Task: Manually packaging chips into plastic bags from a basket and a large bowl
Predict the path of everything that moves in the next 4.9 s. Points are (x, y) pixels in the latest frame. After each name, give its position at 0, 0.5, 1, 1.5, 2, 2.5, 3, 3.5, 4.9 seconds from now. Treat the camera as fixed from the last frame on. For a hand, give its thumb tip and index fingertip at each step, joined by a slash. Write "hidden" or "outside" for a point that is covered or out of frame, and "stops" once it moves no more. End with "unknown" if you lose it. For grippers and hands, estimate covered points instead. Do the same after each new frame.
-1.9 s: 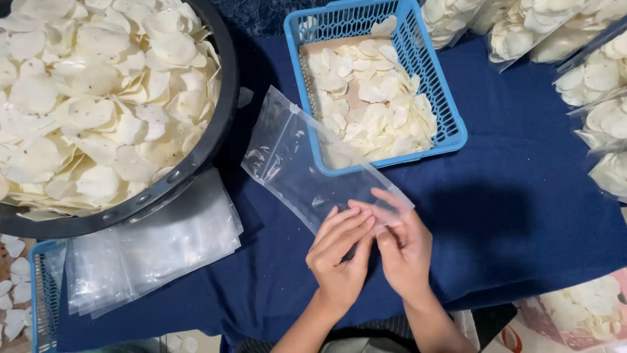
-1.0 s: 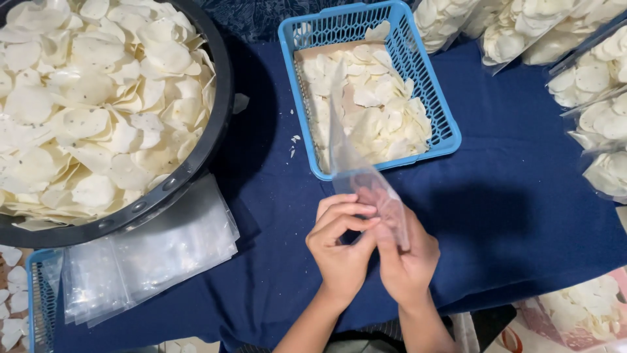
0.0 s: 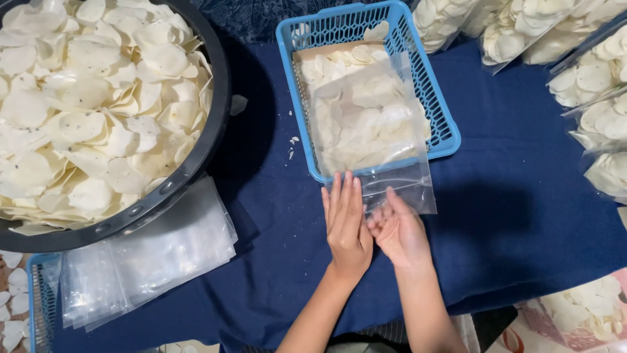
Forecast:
clear plastic zip bag: (372, 137) (444, 194) (438, 227) (404, 234) (362, 224) (333, 215) (281, 117) (295, 106) (293, 106)
left hand: (358, 203)/(359, 177) (429, 269)/(439, 247) (396, 192)/(383, 160) (438, 223)/(351, 158) (308, 193)/(204, 178) (370, 250)/(381, 176) (315, 167)/(261, 105) (340, 162)/(275, 64) (333, 153)/(272, 63)
right hand: (394, 190)/(388, 213) (462, 178)/(452, 145) (435, 213)/(436, 158) (400, 207)/(378, 175) (402, 262)/(381, 238) (427, 243)/(405, 227) (364, 114)/(391, 81) (342, 87)/(323, 69) (361, 59)/(361, 60)

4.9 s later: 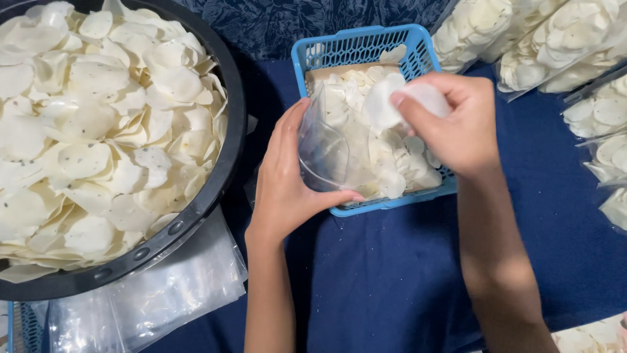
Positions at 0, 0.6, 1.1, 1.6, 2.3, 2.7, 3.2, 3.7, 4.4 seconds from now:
right hand: (400, 100)/(399, 101) (350, 171)/(351, 153) (429, 89)/(423, 85) (360, 169)/(363, 160) (369, 167)/(366, 160) (362, 160)/(358, 156) (368, 131)/(367, 124) (393, 180)/(388, 157) (387, 161)/(391, 156)

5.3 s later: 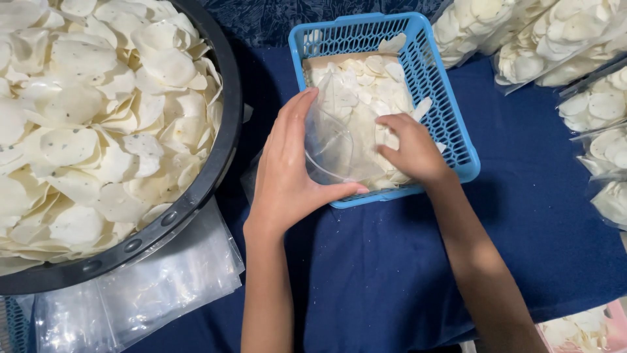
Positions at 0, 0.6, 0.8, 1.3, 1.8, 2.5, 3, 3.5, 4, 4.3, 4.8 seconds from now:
clear plastic zip bag: (331, 138) (332, 139) (331, 138) (333, 140) (311, 121) (333, 140) stops
small bunch of white chips: hidden hidden hidden hidden hidden hidden hidden hidden (392, 160) (416, 81) hidden
left hand: (371, 193)/(314, 94) (370, 193)/(316, 94) (372, 192)/(316, 93) (371, 195)/(318, 95) (363, 162)/(276, 81) (371, 195)/(318, 96) stops
right hand: (381, 150)/(379, 122) (357, 151)/(354, 129) (363, 150)/(359, 146) (346, 125)/(363, 74) (371, 150)/(379, 147) (383, 131)/(382, 124) (398, 125)/(384, 116) (384, 144)/(374, 133) (390, 172)/(382, 165) (417, 99)/(431, 79) (392, 171)/(392, 146)

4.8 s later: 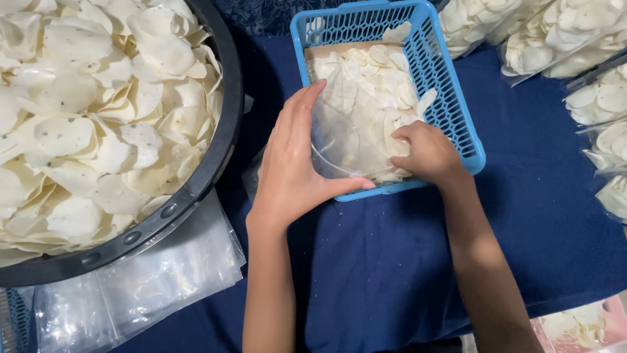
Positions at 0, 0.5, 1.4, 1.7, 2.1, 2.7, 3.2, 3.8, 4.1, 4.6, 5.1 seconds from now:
small bunch of white chips: hidden hidden hidden (401, 107) (436, 73) hidden hidden hidden hidden hidden hidden
round white chip: hidden hidden hidden hidden hidden hidden hidden (396, 144) (416, 105) hidden hidden
right hand: (397, 163)/(398, 137) (381, 174)/(374, 158) (389, 142)/(378, 119) (395, 113)/(402, 111) (442, 79)/(448, 50) (391, 154)/(384, 114) (395, 121)/(399, 116) (389, 152)/(396, 139) (410, 106)/(425, 83) (381, 129)/(384, 130) (401, 142)/(397, 133)

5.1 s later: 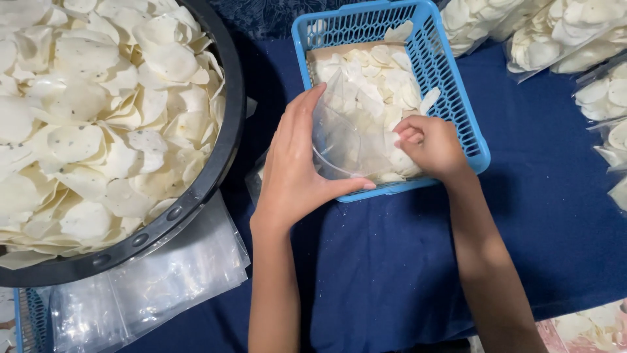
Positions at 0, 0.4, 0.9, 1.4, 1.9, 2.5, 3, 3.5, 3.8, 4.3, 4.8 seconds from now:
small bunch of white chips: hidden hidden hidden hidden hidden hidden hidden hidden hidden (393, 122) (422, 58)
right hand: (403, 144)/(398, 135) (406, 85)/(416, 79) (388, 172)/(386, 146) (376, 123)/(378, 122) (392, 123)/(384, 105) (399, 163)/(396, 155) (381, 131)/(381, 112) (409, 71)/(395, 66) (392, 125)/(376, 96) (389, 135)/(391, 122) (435, 64)/(463, 19)

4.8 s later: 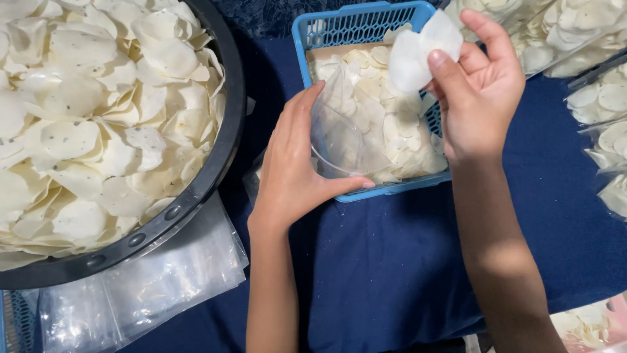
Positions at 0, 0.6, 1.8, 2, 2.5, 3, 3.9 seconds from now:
right hand: (436, 59)/(465, 14) (383, 153)/(384, 141) (399, 62)/(394, 64) (376, 99)/(395, 98) (402, 76)/(407, 66) (386, 77)/(379, 73) (368, 132)/(371, 117)

